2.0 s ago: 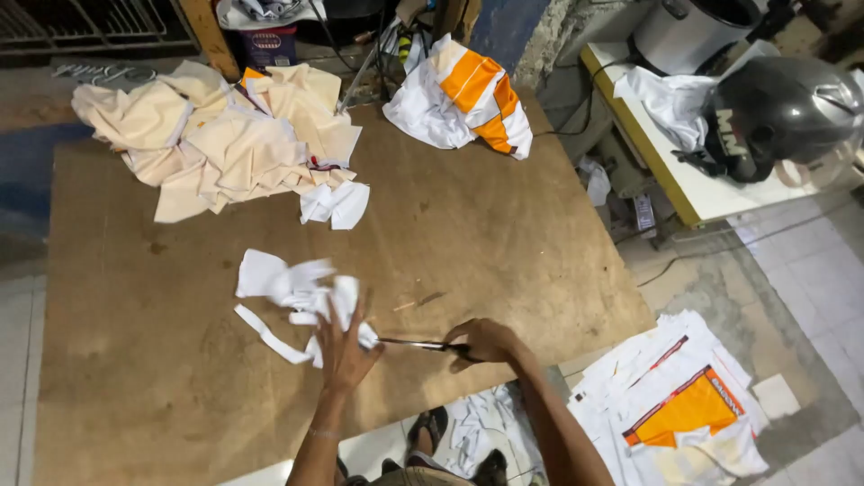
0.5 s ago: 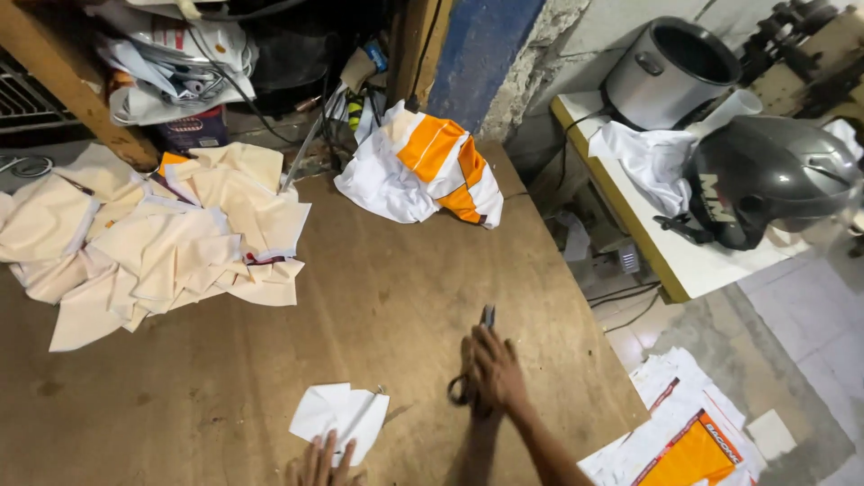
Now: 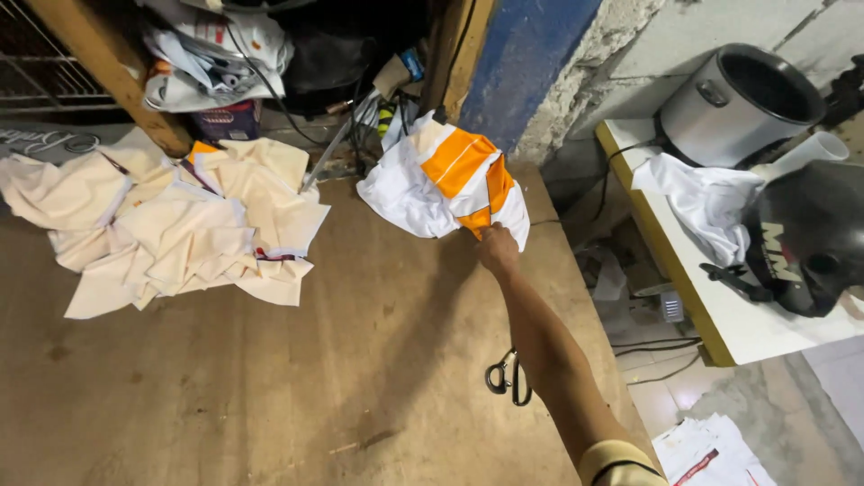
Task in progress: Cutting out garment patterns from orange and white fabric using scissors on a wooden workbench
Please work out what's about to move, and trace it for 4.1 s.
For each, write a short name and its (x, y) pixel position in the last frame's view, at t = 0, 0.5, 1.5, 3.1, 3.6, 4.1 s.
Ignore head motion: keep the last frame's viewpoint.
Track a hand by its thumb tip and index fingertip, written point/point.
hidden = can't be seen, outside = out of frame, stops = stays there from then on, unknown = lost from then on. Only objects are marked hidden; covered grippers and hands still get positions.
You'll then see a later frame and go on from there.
orange and white printed fabric sheet: (462, 178) (377, 296) hidden (173, 448) outside (188, 404)
right hand: (484, 244)/(479, 236) (363, 391)/(361, 403) (654, 133)/(654, 143) (548, 344)/(548, 343) (586, 314)/(581, 308) (650, 327)/(645, 318)

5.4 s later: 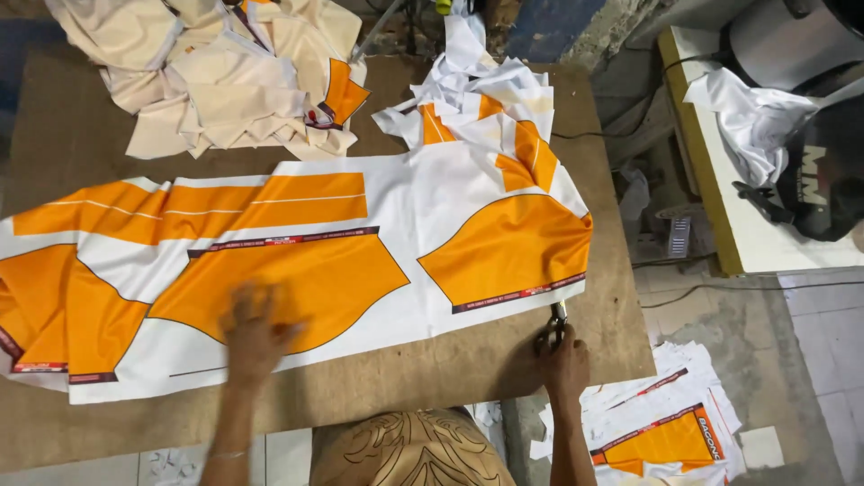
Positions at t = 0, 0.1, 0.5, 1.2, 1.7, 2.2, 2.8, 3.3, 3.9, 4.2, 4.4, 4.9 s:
black-handled scissors: (556, 324) (555, 324) (502, 397) (418, 407) (403, 376) (379, 346) (369, 281) (372, 237) (369, 232) (472, 214) (511, 187) (505, 206)
orange and white printed fabric sheet: (290, 277) (287, 277) (283, 283) (246, 306) (241, 296) (234, 297) (227, 294) (205, 292) (187, 303) (201, 298) (257, 273) (245, 270)
crumpled orange and white fabric section: hidden hidden hidden hidden hidden hidden hidden hidden (470, 244) (499, 220) (530, 172) (520, 185)
left hand: (306, 327)/(281, 283) (351, 317)/(331, 274) (362, 326)/(337, 281) (366, 371)/(346, 321) (373, 355)/(334, 297) (351, 378)/(322, 305) (349, 395)/(326, 317) (349, 390)/(328, 311) (309, 395)/(284, 339) (379, 333)/(341, 295) (432, 287)/(418, 257) (219, 342)/(184, 322)
right hand: (546, 339)/(564, 329) (542, 342)/(561, 333) (494, 414)/(493, 422) (430, 420)/(429, 429) (407, 382)/(404, 387) (368, 355)/(387, 360) (357, 267)/(364, 298) (361, 229)/(371, 259) (360, 226)/(367, 255) (456, 233)/(465, 224) (521, 214)/(526, 194) (415, 299)/(412, 258)

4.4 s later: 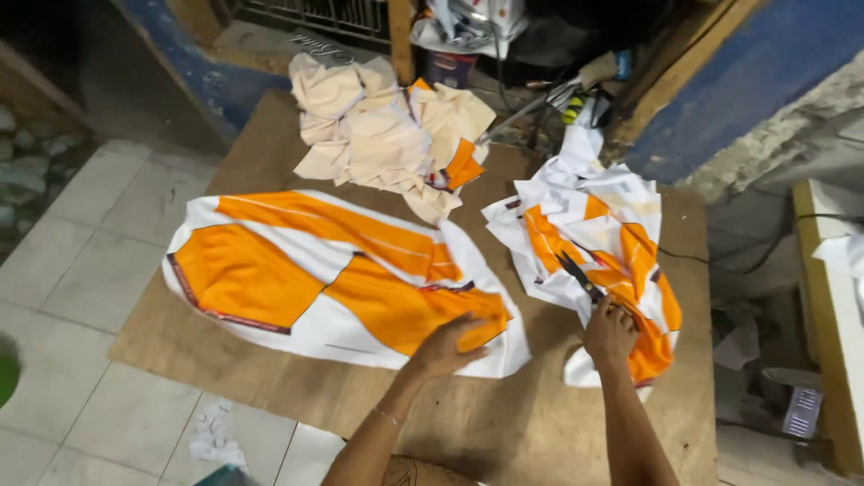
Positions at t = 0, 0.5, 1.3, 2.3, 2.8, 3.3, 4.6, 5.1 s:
black-handled scissors: (589, 286) (575, 302) stops
orange and white printed fabric sheet: (344, 283) (330, 279) (368, 289) (418, 270) (422, 231) (417, 288) (401, 286) (389, 284)
crumpled orange and white fabric section: (610, 277) (584, 276) stops
left hand: (481, 350)/(478, 319) (294, 330)/(277, 305) (341, 309)/(358, 286) (473, 177)/(475, 159) (351, 323)/(357, 292) (297, 427)/(312, 402) (312, 303)/(306, 302) (318, 322)/(310, 296)
right hand: (592, 316)/(604, 298) (462, 357)/(472, 318) (363, 344)/(380, 322) (362, 392)/(374, 371) (428, 375)/(453, 355) (447, 472)/(459, 439) (477, 317)/(487, 320) (548, 333)/(549, 329)

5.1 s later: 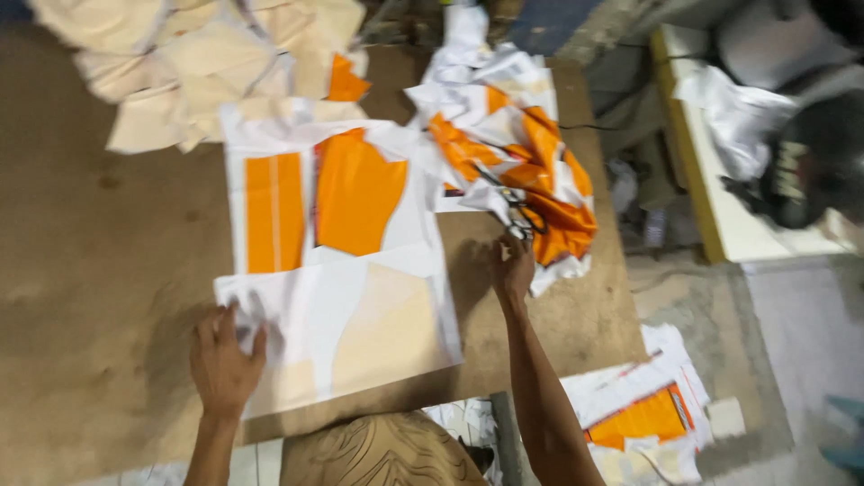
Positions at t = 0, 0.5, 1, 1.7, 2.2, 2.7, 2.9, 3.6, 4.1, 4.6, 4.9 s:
black-handled scissors: (510, 205) (505, 195) (506, 227) (507, 364) (478, 283) (462, 271) (466, 277) (448, 288) (424, 287) (414, 270) (466, 288)
orange and white printed fabric sheet: (335, 257) (335, 257) (335, 257) (335, 257) (335, 257) (330, 250) (332, 249) (323, 248) (311, 256) (311, 256) (324, 255)
left hand: (262, 327)/(236, 303) (330, 360)/(304, 322) (425, 403)/(414, 363) (441, 400)/(430, 357) (449, 392)/(432, 354) (456, 377)/(436, 353) (455, 377)/(434, 352) (450, 387)/(434, 352) (449, 390)/(433, 358) (443, 387)/(430, 358) (437, 385)/(432, 356)
right hand: (497, 241)/(497, 237) (524, 220)/(522, 204) (502, 243)/(521, 228) (510, 388)/(509, 371) (506, 313)/(498, 284) (490, 288)/(485, 270) (490, 298)/(491, 281) (460, 312)/(471, 301) (431, 304)/(444, 295) (426, 289)/(433, 282) (471, 297)/(477, 302)

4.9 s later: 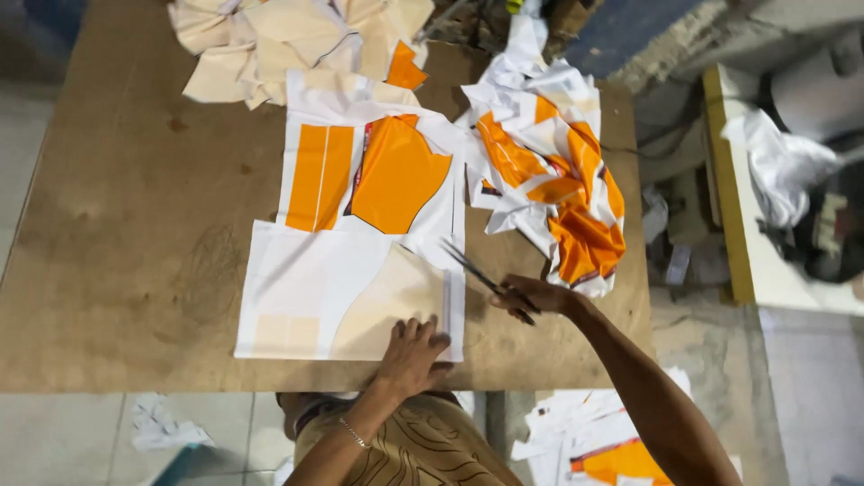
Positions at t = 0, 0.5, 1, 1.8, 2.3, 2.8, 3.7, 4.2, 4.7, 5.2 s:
black-handled scissors: (491, 283) (397, 436) (317, 407) (316, 397) (309, 379) (316, 350) (351, 315) (368, 301) (374, 313) (447, 459)
pale peach fabric panel: hidden hidden hidden hidden hidden hidden hidden hidden (396, 326) (415, 317)
left hand: (448, 373)/(447, 345) (302, 332)/(304, 309) (292, 331)/(294, 316) (293, 333)/(293, 315) (291, 335)/(292, 316) (290, 335)/(292, 317) (290, 332)/(294, 315) (291, 333)/(294, 314) (284, 322)/(289, 301) (400, 359)/(391, 332)
right hand: (495, 293)/(499, 300) (378, 469)/(397, 451) (289, 436)/(307, 428) (291, 422)/(302, 425) (289, 385)/(288, 395) (296, 351)/(289, 374) (341, 312)/(334, 335) (358, 297)/(353, 321) (375, 314)/(360, 335) (427, 482)/(438, 472)

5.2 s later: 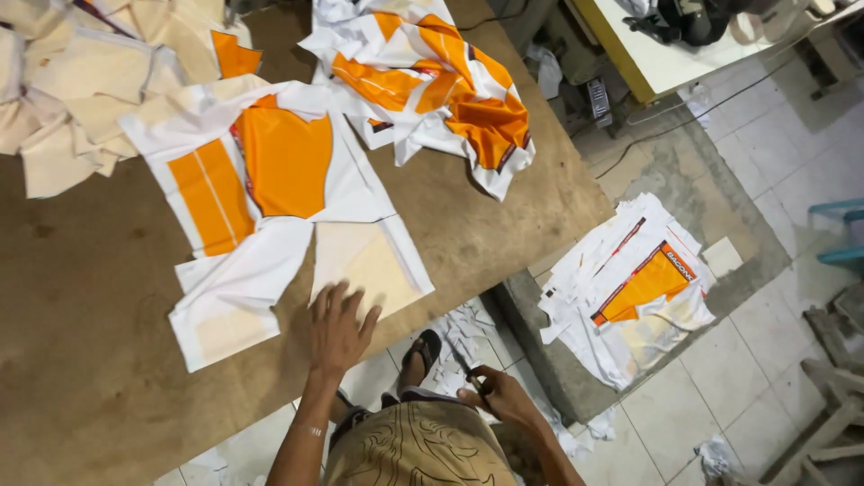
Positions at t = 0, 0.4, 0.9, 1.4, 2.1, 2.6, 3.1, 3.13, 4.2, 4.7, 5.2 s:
black-handled scissors: (466, 367) (461, 333) (448, 326) (439, 313) (414, 287) (407, 269) (419, 266) (415, 262) (489, 245) (436, 304) (403, 320)
orange and white printed fabric sheet: (263, 209) (263, 209) (263, 209) (263, 209) (263, 209) (263, 209) (263, 209) (263, 209) (261, 214) (268, 225) (266, 227)
pale peach fabric panel: (362, 267) (375, 284) (374, 276) (371, 271) (365, 274) (362, 273) (353, 266) (351, 264) hidden hidden hidden
left hand: (378, 312)/(360, 294) (386, 314)/(364, 297) (390, 312)/(364, 296) (386, 309)/(364, 291) (386, 309)/(364, 291) (385, 311)/(363, 291) (357, 290)/(355, 286) (358, 286)/(356, 283) (303, 266)/(291, 245) (343, 331)/(347, 320) (340, 354)/(343, 339)
right hand: (457, 393)/(466, 382) (470, 367)/(480, 341) (453, 355)/(463, 343) (438, 341)/(460, 340) (408, 310)/(425, 303) (396, 295)/(415, 287) (430, 286)/(443, 264) (426, 285)/(444, 265) (485, 261)/(497, 266) (449, 342)/(461, 306) (421, 335)/(426, 334)

